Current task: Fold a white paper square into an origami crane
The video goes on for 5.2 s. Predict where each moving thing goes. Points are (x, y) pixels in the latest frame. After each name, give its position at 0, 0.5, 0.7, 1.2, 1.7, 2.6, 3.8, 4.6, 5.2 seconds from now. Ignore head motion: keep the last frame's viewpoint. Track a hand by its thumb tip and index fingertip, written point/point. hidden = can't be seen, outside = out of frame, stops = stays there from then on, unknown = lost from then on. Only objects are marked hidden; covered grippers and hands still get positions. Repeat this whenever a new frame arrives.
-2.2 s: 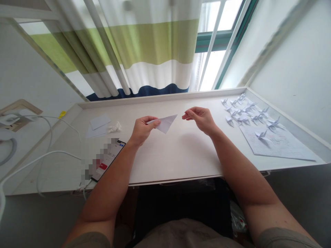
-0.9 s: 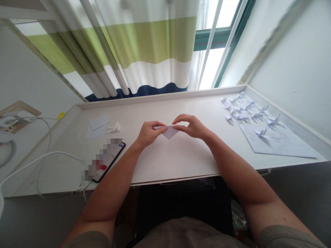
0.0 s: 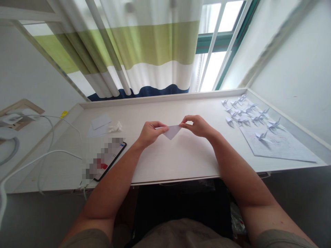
white origami paper square: (171, 131) (173, 129) (173, 128) (173, 125) (170, 130) (173, 132) (179, 132) (173, 126) (176, 129)
left hand: (170, 128)/(168, 129) (168, 124)/(166, 125) (167, 124)/(166, 124) (165, 121)/(163, 120) (170, 126)/(169, 126) (171, 128)/(169, 133) (175, 133)/(173, 135) (172, 127)/(168, 129) (173, 131)/(170, 133)
right hand: (178, 125)/(182, 128) (182, 123)/(186, 127) (182, 122)/(186, 126) (183, 121)/(187, 124) (173, 130)/(172, 130) (173, 127)/(173, 130) (182, 116)/(183, 122) (176, 121)/(177, 127) (177, 121)/(181, 129)

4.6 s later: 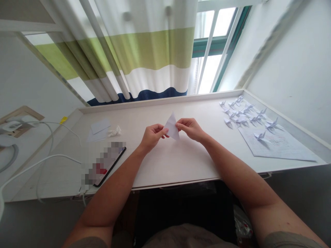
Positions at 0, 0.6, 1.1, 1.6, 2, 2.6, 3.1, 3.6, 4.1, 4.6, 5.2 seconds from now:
white origami paper square: (172, 128) (175, 131) (174, 137) (172, 128) (166, 124) (165, 124) (173, 120) (170, 125) (171, 121) (170, 124) (172, 126)
left hand: (170, 129)/(167, 132) (172, 134)/(169, 136) (171, 137)/(168, 139) (170, 130)/(167, 133) (168, 125)/(161, 131) (170, 129)/(161, 134) (167, 125)/(161, 129) (169, 128)/(166, 127) (163, 127)/(163, 123) (166, 127)/(162, 121) (169, 128)/(164, 126)
right hand: (174, 124)/(175, 129) (175, 124)/(180, 131) (179, 119)/(179, 132) (175, 127)/(177, 133) (167, 135)/(168, 121) (170, 132)/(170, 131) (179, 123)/(180, 126) (177, 123)/(181, 126) (182, 118)/(180, 119) (176, 123)/(180, 122) (175, 125)/(179, 123)

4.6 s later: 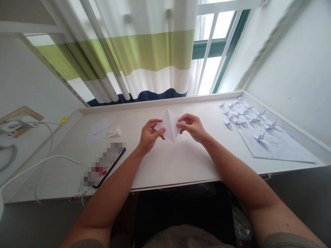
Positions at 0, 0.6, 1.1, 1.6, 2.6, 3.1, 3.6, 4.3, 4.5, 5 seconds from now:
white origami paper square: (170, 125) (171, 127) (170, 123) (169, 128) (170, 132) (171, 133) (173, 131) (173, 127) stops
left hand: (166, 128)/(161, 122) (168, 129)/(164, 127) (171, 130)/(166, 122) (168, 129)/(167, 122) (169, 128)/(167, 127) (170, 129)/(166, 128) (164, 125)/(165, 125) (171, 130)/(163, 119) (169, 129)/(157, 114) (168, 130)/(164, 125)
right hand: (176, 124)/(180, 123) (175, 126)/(179, 124) (170, 129)/(172, 116) (173, 125)/(174, 124) (171, 128)/(171, 124) (172, 128)/(173, 130) (177, 123)/(176, 126) (178, 123)/(177, 121) (178, 124)/(179, 118) (177, 128)/(180, 116)

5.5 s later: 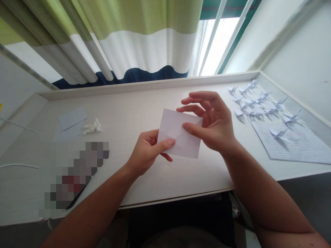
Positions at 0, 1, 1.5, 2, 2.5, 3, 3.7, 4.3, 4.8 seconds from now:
white origami paper square: (180, 134) (181, 137) (180, 136) (171, 120) (171, 124) (174, 131) (172, 131) (164, 120) (167, 119)
left hand: (177, 142)/(176, 140) (192, 152)/(188, 143) (190, 150)/(187, 144) (167, 128)/(156, 113) (165, 128)/(155, 113) (175, 137)/(166, 126) (177, 138)/(170, 124) (168, 128)/(163, 117) (168, 127)/(166, 122)
right hand: (182, 125)/(187, 98) (184, 115)/(184, 106) (183, 116)/(182, 108) (180, 117)/(182, 113) (181, 120)/(179, 115) (179, 121)/(179, 106) (175, 122)/(171, 112) (177, 121)/(178, 105) (180, 119)/(182, 103)

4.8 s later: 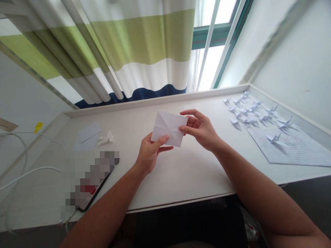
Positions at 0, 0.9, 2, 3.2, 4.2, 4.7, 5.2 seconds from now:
white origami paper square: (169, 129) (169, 130) (170, 131) (169, 127) (172, 137) stops
left hand: (170, 135)/(168, 131) (165, 132)/(166, 135) (158, 129)/(160, 135) (165, 133)/(159, 125) (170, 137)/(168, 131) stops
right hand: (180, 128)/(181, 116) (180, 126)/(179, 123) (180, 126)/(180, 124) (179, 130)/(177, 123) (175, 133)/(174, 128) (172, 134)/(172, 127) (171, 135)/(172, 116)

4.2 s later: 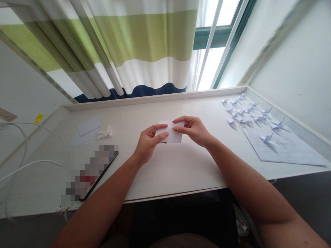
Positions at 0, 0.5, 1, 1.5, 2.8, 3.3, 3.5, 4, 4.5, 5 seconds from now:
left hand: (169, 132)/(167, 127) (170, 133)/(168, 126) (168, 132)/(168, 128) (169, 132)/(168, 130) (169, 133)/(171, 134) (170, 133)/(171, 135) (170, 134)/(170, 136) stops
right hand: (174, 128)/(173, 124) (171, 129)/(171, 123) (169, 130)/(171, 113) (169, 131)/(170, 121) (169, 134)/(170, 136) (169, 135)/(170, 137) (170, 135)/(172, 137) (176, 129)/(181, 133) (177, 127)/(175, 126) (176, 127)/(177, 131)

